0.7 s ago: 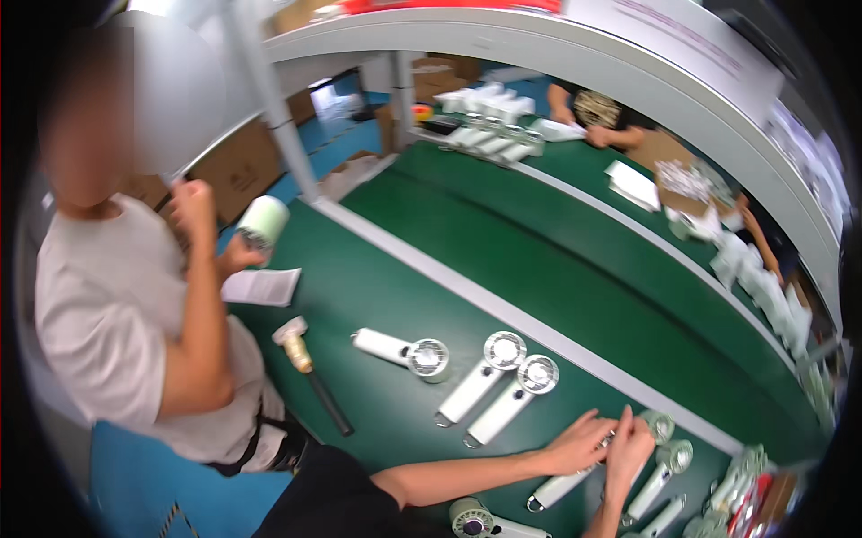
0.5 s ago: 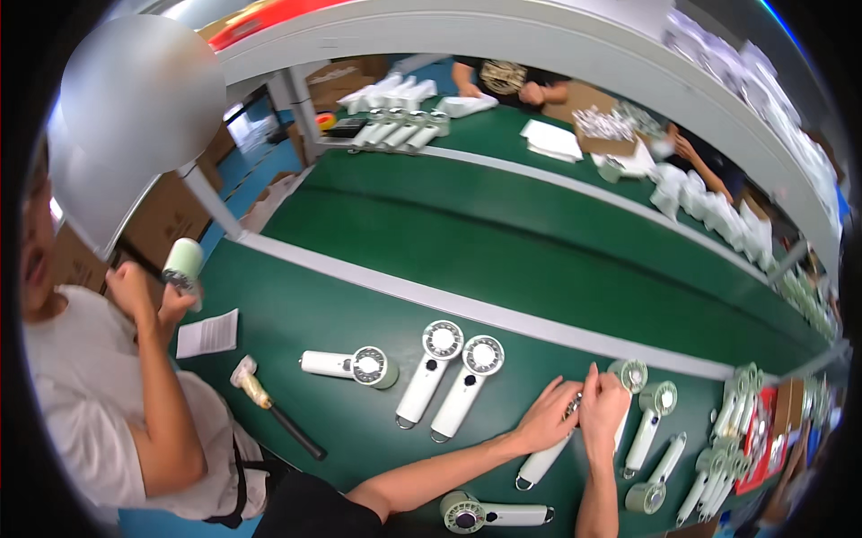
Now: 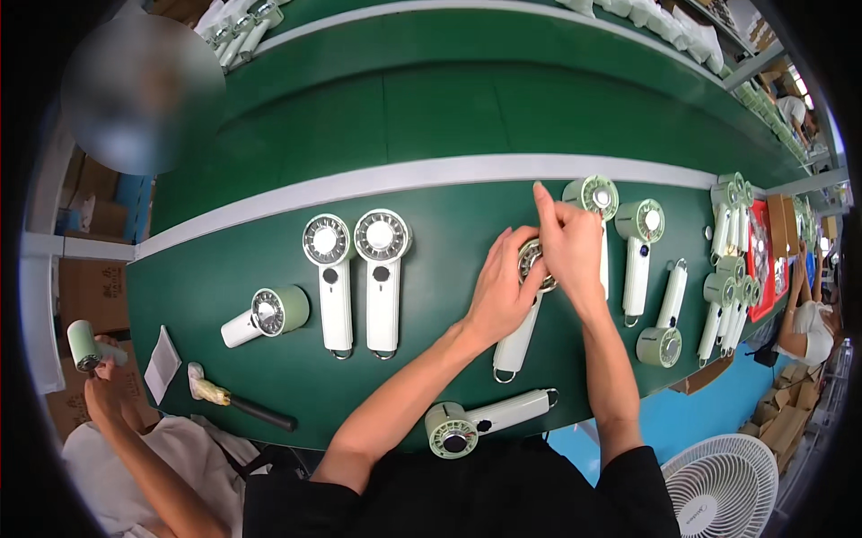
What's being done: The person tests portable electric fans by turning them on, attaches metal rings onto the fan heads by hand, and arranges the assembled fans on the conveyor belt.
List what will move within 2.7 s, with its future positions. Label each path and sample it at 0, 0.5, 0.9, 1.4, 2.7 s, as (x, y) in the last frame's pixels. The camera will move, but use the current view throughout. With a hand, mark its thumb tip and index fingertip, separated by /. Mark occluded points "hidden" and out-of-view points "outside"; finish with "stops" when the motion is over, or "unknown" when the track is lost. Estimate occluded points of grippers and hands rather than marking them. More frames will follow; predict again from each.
white and green handheld fan: (521, 312) (518, 326) (496, 317) (506, 309) (477, 292)
left hand: (542, 261)/(533, 228) (549, 284)/(529, 233) (544, 293)/(541, 254) (525, 289)/(530, 258) (500, 248)/(501, 225)
right hand: (537, 192)/(551, 234) (517, 230)/(532, 244) (523, 245)/(541, 256) (525, 245)/(538, 247) (488, 206)/(492, 197)

